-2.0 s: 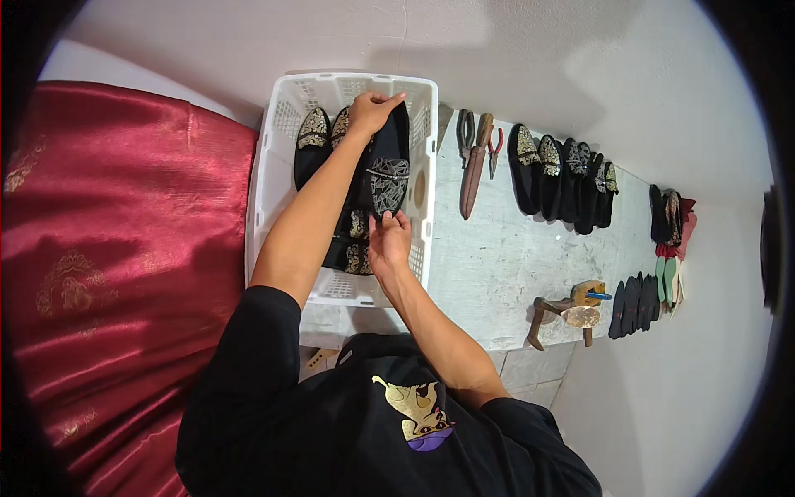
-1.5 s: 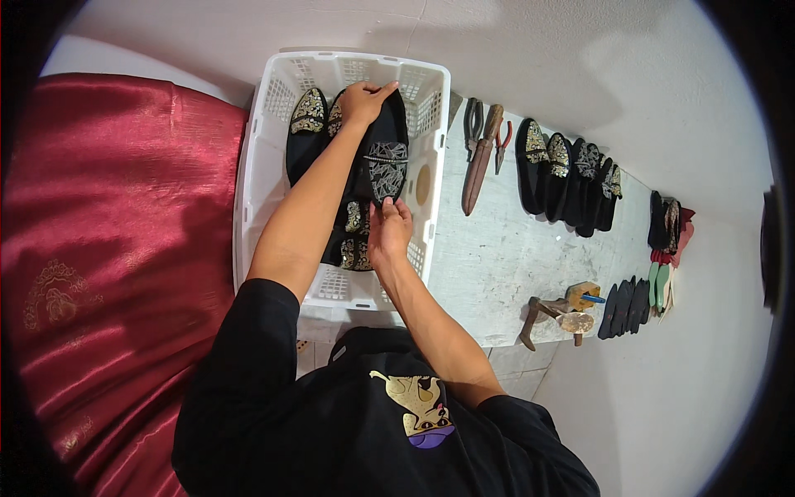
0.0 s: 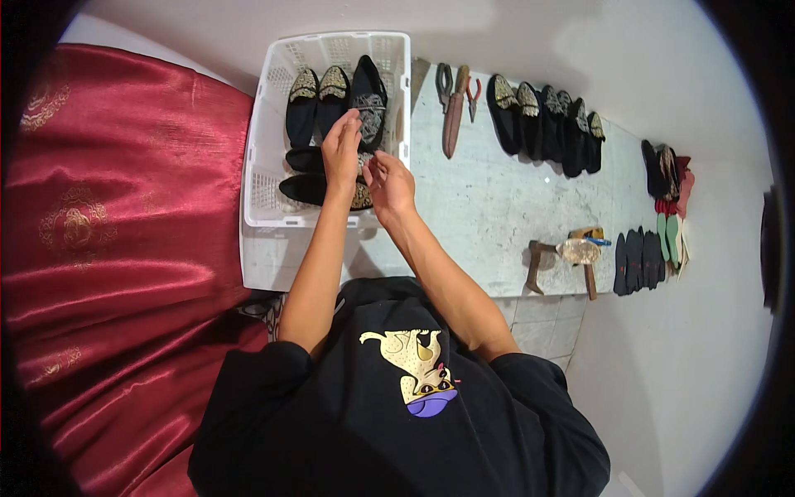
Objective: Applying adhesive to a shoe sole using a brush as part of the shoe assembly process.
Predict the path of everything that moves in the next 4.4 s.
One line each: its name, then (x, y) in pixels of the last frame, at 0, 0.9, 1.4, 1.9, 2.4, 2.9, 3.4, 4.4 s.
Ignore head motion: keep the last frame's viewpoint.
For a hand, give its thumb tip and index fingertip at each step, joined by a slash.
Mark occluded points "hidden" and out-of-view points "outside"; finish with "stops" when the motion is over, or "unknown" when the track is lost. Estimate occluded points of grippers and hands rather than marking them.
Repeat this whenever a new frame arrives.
black patterned loafer without outsole: (564, 124) (564, 124) (564, 124) (564, 124) (564, 124) (571, 144) (580, 200) (570, 215)
left hand: (350, 119)/(353, 112) (539, 243)/(542, 237) (546, 238)/(544, 232) (560, 191)/(557, 185) (560, 159)/(551, 142) (558, 163)/(545, 148) (548, 147)/(549, 146) (537, 206)/(563, 178)
right hand: (379, 153)/(378, 153) (556, 257)/(555, 252) (576, 253)/(575, 249) (577, 211)/(573, 208) (550, 172)/(550, 159) (559, 180)/(565, 180) (592, 223)/(592, 223) (579, 253)/(586, 229)

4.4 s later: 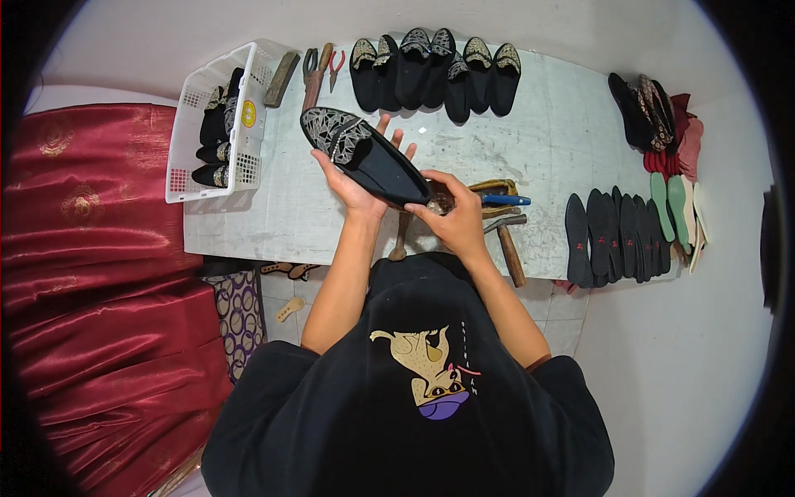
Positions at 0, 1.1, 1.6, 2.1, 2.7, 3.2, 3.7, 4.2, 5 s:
black patterned loafer without outsole: (365, 157) (428, 176) (439, 189) (448, 185) (449, 196) (420, 197) (408, 197) (405, 197) (403, 184)
left hand: (306, 153)/(367, 117) (437, 205)/(419, 141) (461, 221)/(456, 153) (469, 220)/(473, 152) (468, 226)/(482, 171) (434, 227)/(440, 171) (422, 225)/(423, 171) (398, 217)/(393, 170) (378, 191)/(384, 166)
right hand: (409, 208)/(424, 176) (459, 187)/(456, 172) (483, 184)/(465, 172) (526, 178)/(481, 166) (515, 192)/(484, 182) (476, 187)/(450, 183) (454, 185)/(438, 184) (440, 192)/(434, 180) (430, 181)/(427, 170)

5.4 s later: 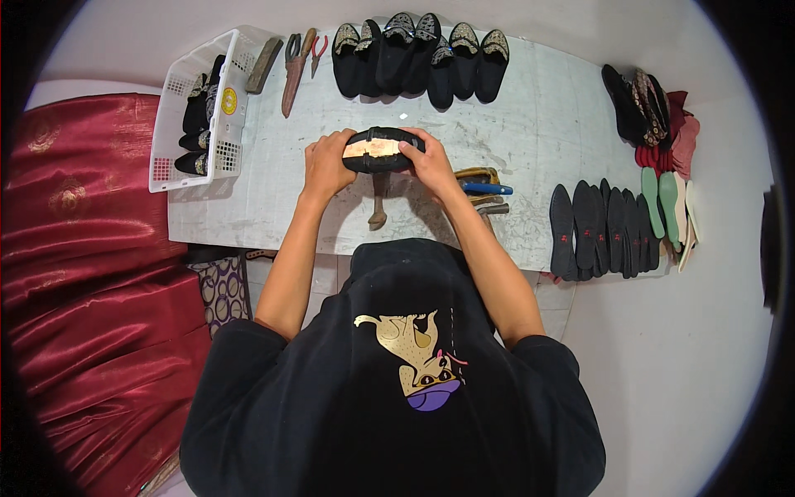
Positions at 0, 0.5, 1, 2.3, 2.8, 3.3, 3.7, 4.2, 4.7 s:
black rubber sole with red logo: (598, 229) (598, 229) (598, 229) (598, 229) (598, 229) (598, 229) (596, 222) (590, 241) (552, 235)
left hand: (349, 165)/(354, 136) (354, 164)/(359, 136) (369, 178)/(368, 127) (524, 248)/(538, 229) (571, 255)/(577, 242) (580, 252)/(577, 242) (597, 229)/(587, 224) (597, 246)/(588, 231) (523, 286)/(524, 238)
right hand: (399, 143)/(397, 134) (395, 148)/(396, 136) (402, 151)/(406, 138) (523, 256)/(518, 247) (578, 263)/(573, 256) (594, 260)/(592, 254) (604, 244)/(608, 229) (617, 231)/(613, 220) (593, 232)/(600, 230)

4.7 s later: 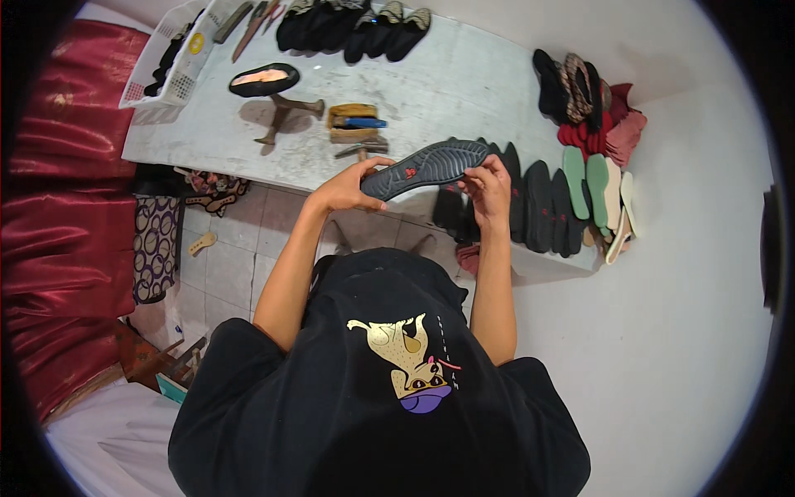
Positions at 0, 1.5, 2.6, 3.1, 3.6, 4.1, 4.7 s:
black rubber sole with red logo: (424, 168) (278, 84) (273, 81) (279, 79) (269, 77) (266, 112) (301, 159)
left hand: (383, 212)/(394, 168) (246, 102)/(252, 78) (251, 103)/(254, 79) (260, 103)/(262, 85) (248, 96)/(249, 73) (234, 108)/(237, 108) (271, 147)/(264, 154)
right hand: (470, 166)/(479, 165) (316, 93)/(325, 77) (300, 101)/(309, 76) (302, 95)/(311, 73) (302, 96)/(306, 75) (329, 119)/(333, 116) (342, 165)/(345, 167)

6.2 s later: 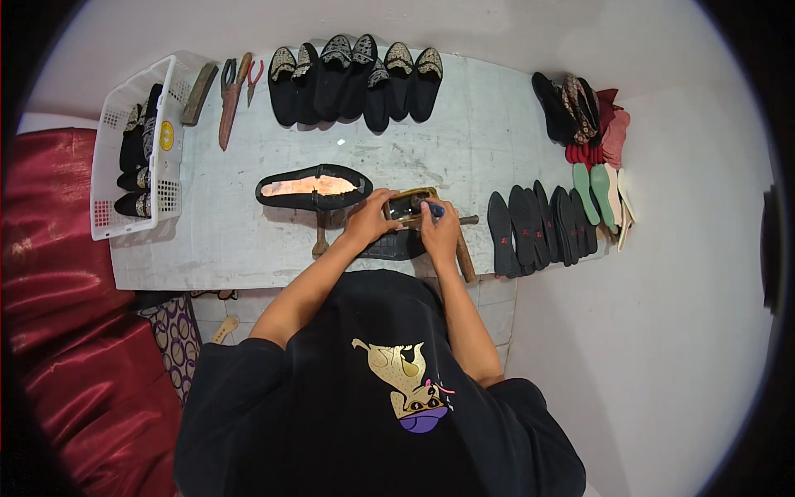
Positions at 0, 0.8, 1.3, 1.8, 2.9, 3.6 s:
blue-handled glue brush: (431, 207) (432, 210) (424, 241) (409, 245) (416, 241) (450, 247)
left hand: (400, 227)/(396, 193) (401, 229)/(397, 194) (399, 234)/(396, 198) (365, 265)/(380, 232) stops
right hand: (425, 205)/(428, 202) (428, 210)/(432, 210) (416, 240)/(420, 238) (396, 239)/(404, 233) (407, 231)/(411, 226) (437, 242)/(442, 240)

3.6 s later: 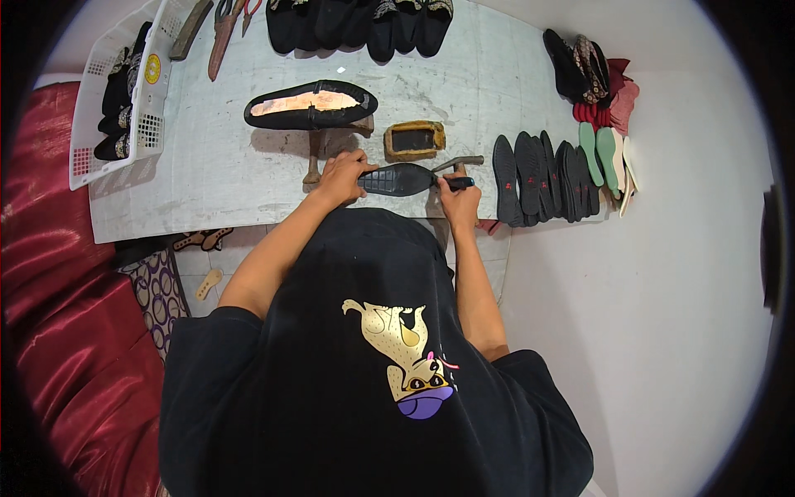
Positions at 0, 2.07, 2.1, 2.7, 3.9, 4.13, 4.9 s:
blue-handled glue brush: (455, 183) (451, 190) (451, 191) (411, 193) (411, 192) (422, 176) (417, 165)
left hand: (363, 197)/(376, 169) (364, 197)/(374, 168) (363, 197)/(373, 168) (364, 196)/(371, 168) (364, 196)/(371, 168) (365, 197)/(371, 169) (382, 197)/(384, 168)
right hand: (438, 181)/(443, 179) (437, 184)/(442, 182) (437, 185)/(442, 183) (397, 195)/(403, 192) (397, 193)/(402, 192) (406, 177)/(412, 174) (401, 165)/(406, 166)

